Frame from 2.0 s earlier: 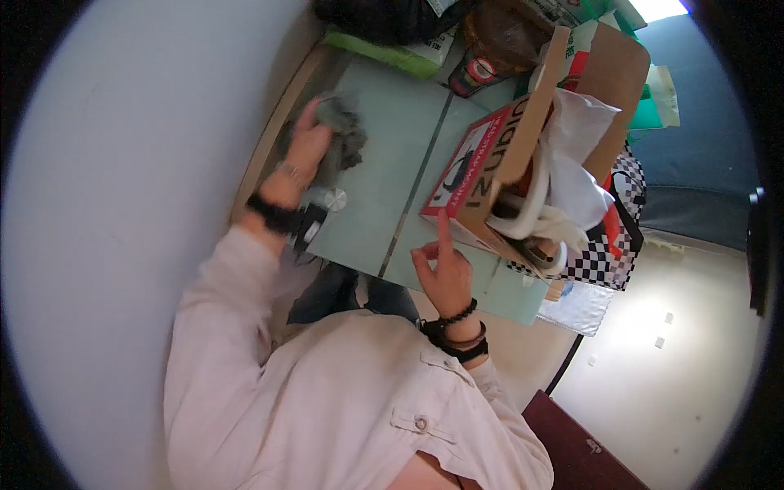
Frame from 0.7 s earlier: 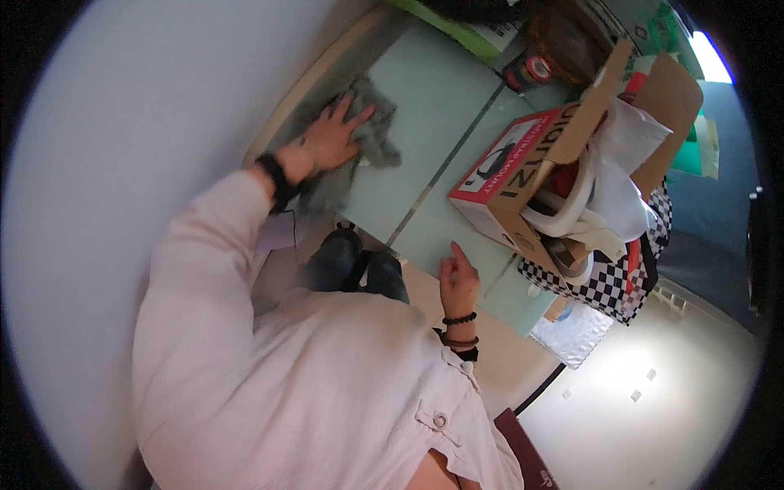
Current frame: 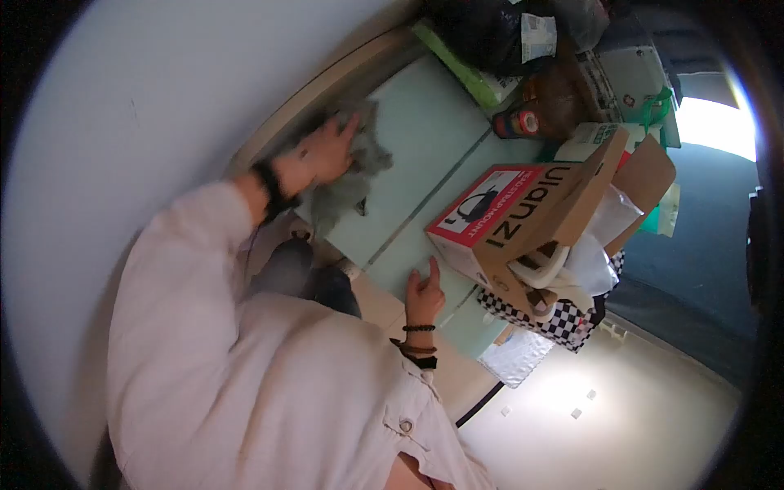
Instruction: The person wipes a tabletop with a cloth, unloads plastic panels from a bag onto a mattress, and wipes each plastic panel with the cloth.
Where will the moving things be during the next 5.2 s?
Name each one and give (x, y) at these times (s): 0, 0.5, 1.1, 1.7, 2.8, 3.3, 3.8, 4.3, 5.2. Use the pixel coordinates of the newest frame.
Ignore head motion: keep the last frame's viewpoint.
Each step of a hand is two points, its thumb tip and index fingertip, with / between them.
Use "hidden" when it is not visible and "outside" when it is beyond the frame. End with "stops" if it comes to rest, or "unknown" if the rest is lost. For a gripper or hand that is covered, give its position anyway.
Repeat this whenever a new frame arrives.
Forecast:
gray-green cloth: (349, 165) (412, 260) (432, 275) (445, 297) hidden (489, 226) stops
Ulanzi cardboard box: (521, 220) (521, 220) (521, 220) (526, 189) (413, 148) (378, 134) (383, 154) (376, 177) (395, 118)
brown Uniqlo paper bag: (639, 184) (639, 184) (639, 184) (598, 206) (542, 160) (548, 160) (556, 124) (578, 111) outside
left hand: (348, 157)/(354, 115) (394, 295)/(420, 277) (437, 317)/(451, 280) (513, 282)/(496, 228) (366, 254)/(362, 175) (337, 260)/(339, 188) (361, 271)/(306, 122) (353, 258)/(290, 124) (347, 179)/(222, 110)
right hand: (415, 273)/(432, 258) (436, 287)/(441, 273) (451, 323)/(465, 309) (459, 315)/(467, 309) (524, 178)/(514, 164) (596, 203)/(571, 141) (700, 211)/(707, 174) (682, 204)/(682, 126) (596, 216)/(612, 162)

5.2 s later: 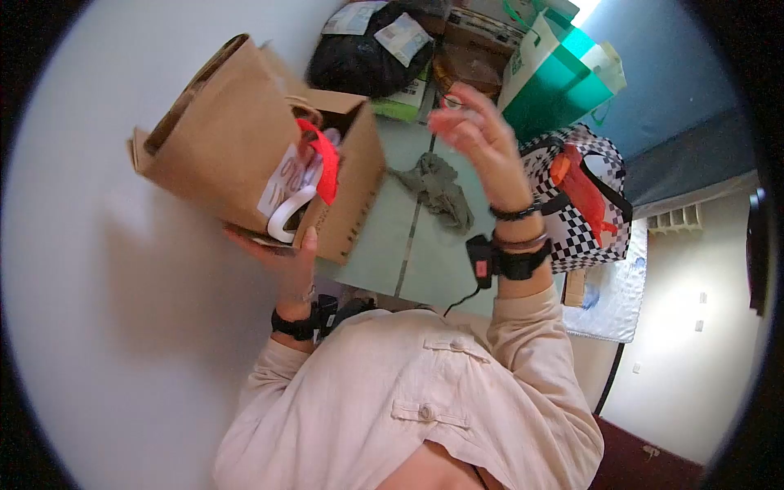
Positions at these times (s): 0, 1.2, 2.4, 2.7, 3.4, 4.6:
gray-green cloth: (435, 187) (396, 159) (478, 291) (483, 296) (418, 261) (473, 199)
Ulanzi cardboard box: (318, 178) (351, 68) stops
brown Uniqlo paper bag: (227, 141) (278, 57) stops
checkered tote bag: (578, 196) (578, 196) (594, 205) (560, 201) (416, 192) (391, 167)
left hand: (308, 228)/(224, 226) (335, 271)/(323, 255) (593, 257)/(586, 229) (511, 221)/(503, 220) (375, 253)/(307, 225) (393, 264)/(338, 239)
right hand: (449, 131)/(447, 85) (409, 174)/(407, 157) (494, 310)/(493, 296) (511, 318)/(511, 307) (428, 235)/(445, 200) (501, 200)/(504, 184)

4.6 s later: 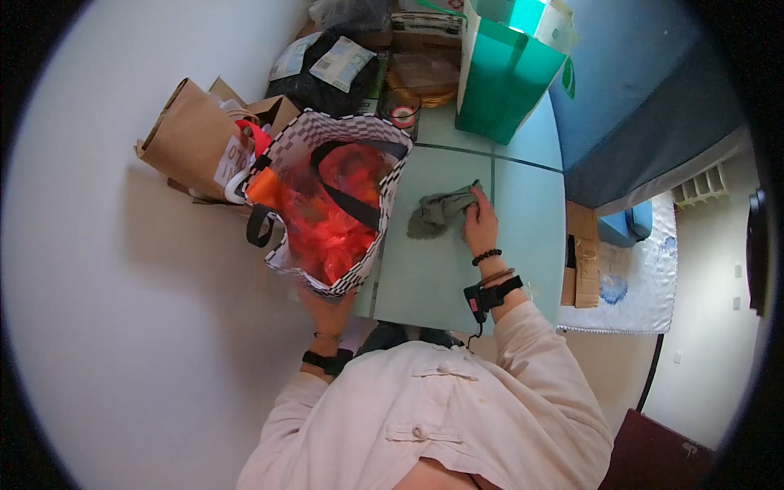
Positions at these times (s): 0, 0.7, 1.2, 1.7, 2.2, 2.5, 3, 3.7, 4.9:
gray-green cloth: (441, 211) (454, 221) (454, 221) (454, 221) (454, 221) (454, 221) (454, 221) (454, 221) hidden
checkered tote bag: (325, 202) (328, 206) (318, 204) (326, 206) (366, 229) stops
green and cream tote bag: (512, 67) (507, 64) (559, 131) (614, 231) (631, 258) (631, 258) (622, 253) (595, 222) (564, 292)
packaged orange ornament with brown card: hidden hidden (576, 206) (576, 206) (576, 206) (576, 206) (588, 258) (588, 242) (531, 373)
left hand: (355, 288)/(300, 271) (347, 294)/(309, 278) (347, 290)/(303, 280) (354, 293)/(316, 276) (406, 331)/(393, 313) (542, 311)/(548, 279) (575, 288)/(579, 256) (541, 306)/(556, 281) (556, 269)/(590, 210)
right hand: (469, 207)/(472, 189) (518, 54)/(529, 33) (607, 183)/(611, 176) (617, 315)/(628, 296) (681, 288)/(686, 274) (660, 254)/(661, 231) (618, 290)/(607, 273) (603, 288)/(602, 279) (498, 398)/(490, 376)

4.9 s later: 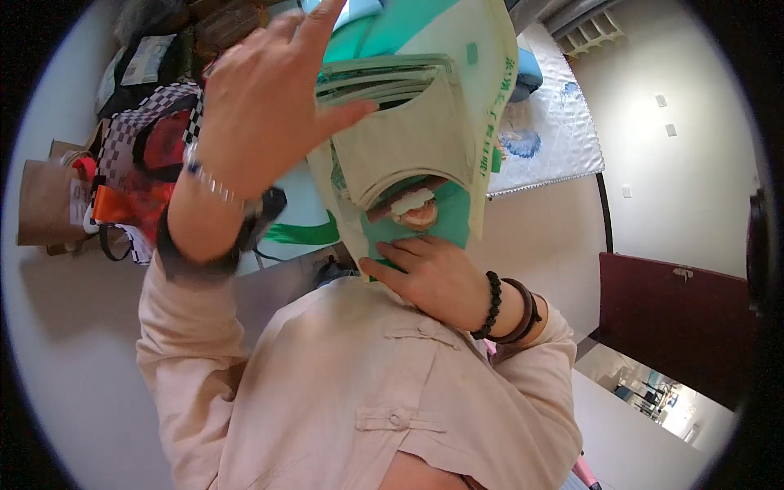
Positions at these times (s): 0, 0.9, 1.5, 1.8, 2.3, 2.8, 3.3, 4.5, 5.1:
green and cream tote bag: (410, 129) (425, 184) (407, 179) (396, 174) (409, 165) (436, 163) (595, 231) (543, 137) (541, 133)
left hand: (349, 94)/(338, 8) (371, 122)/(351, 127) (330, 111)/(326, 106) (306, 100)/(306, 96) (322, 85)/(323, 79) (320, 75)/(321, 73) (628, 173)/(616, 163) (536, 103)/(531, 99) (546, 158)/(541, 155)
right hand: (399, 285)/(370, 263) (386, 150)/(381, 99) (399, 139)/(383, 110) (410, 141)/(397, 129) (418, 147)/(380, 97) (524, 235)/(522, 230) (630, 266)/(625, 263) (566, 157)/(563, 165) (573, 154)/(572, 162)

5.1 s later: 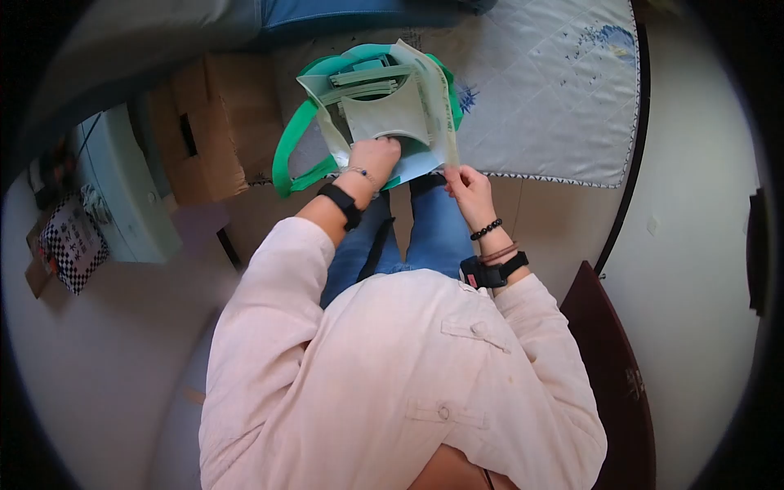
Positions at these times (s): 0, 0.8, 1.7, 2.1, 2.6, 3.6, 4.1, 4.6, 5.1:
packaged orange ornament with brown card: (120, 314) (120, 314) (120, 314) (120, 314) (120, 314) (120, 314) (394, 114) (392, 110) (461, 225)
thick stack of white plastic panels: (383, 116) (401, 111) (379, 137) (386, 127) (457, 153) (501, 67) stops
thin stack of white plastic panels: hidden hidden hidden hidden hidden hidden hidden (374, 131) (439, 192)
left hand: (391, 157)/(387, 148) (403, 136)/(383, 97) (396, 128)/(386, 119) (372, 136)/(379, 92) (454, 240)/(468, 154) (376, 129)/(371, 125) (382, 131)/(371, 106) (367, 143)/(365, 131) (396, 208)/(387, 178)
right hand: (447, 169)/(445, 180) (384, 168)/(378, 158) (409, 117)/(392, 118) (386, 127)/(388, 123) (458, 248)/(456, 166) (530, 120)/(537, 127) (493, 140)/(490, 132) (454, 162)/(463, 141) (428, 205)/(442, 160)

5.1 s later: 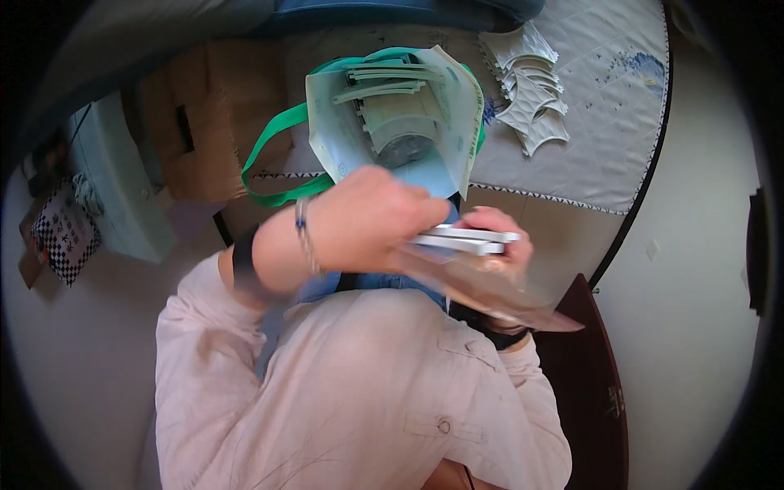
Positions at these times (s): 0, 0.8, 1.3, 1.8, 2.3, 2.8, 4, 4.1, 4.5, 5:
packaged orange ornament with brown card: (484, 284) (515, 89) stops
thin stack of white plastic panels: (463, 239) (500, 132) stops
stack of ribbed white plastic panels: (386, 86) (391, 101) (401, 73) (193, 141) (211, 173) (222, 164) (243, 193) (280, 223) (568, 192) (564, 103)
left hand: (419, 260)/(412, 227) (401, 135)/(428, 95) (382, 97)/(389, 72) (201, 162)/(185, 149) (216, 188)/(207, 172) (227, 179)/(214, 164) (235, 231)/(218, 197) (279, 267)/(275, 210) (417, 268)/(400, 194) (365, 250)/(351, 225)
right hand: (452, 256)/(473, 208) (507, 158)/(518, 148) (522, 173)/(523, 163) (356, 110)/(360, 104) (397, 101)/(386, 84) (399, 96)/(396, 85) (316, 202)/(307, 143) (327, 262)/(329, 190) (575, 201)/(560, 185) (571, 107)/(560, 99)

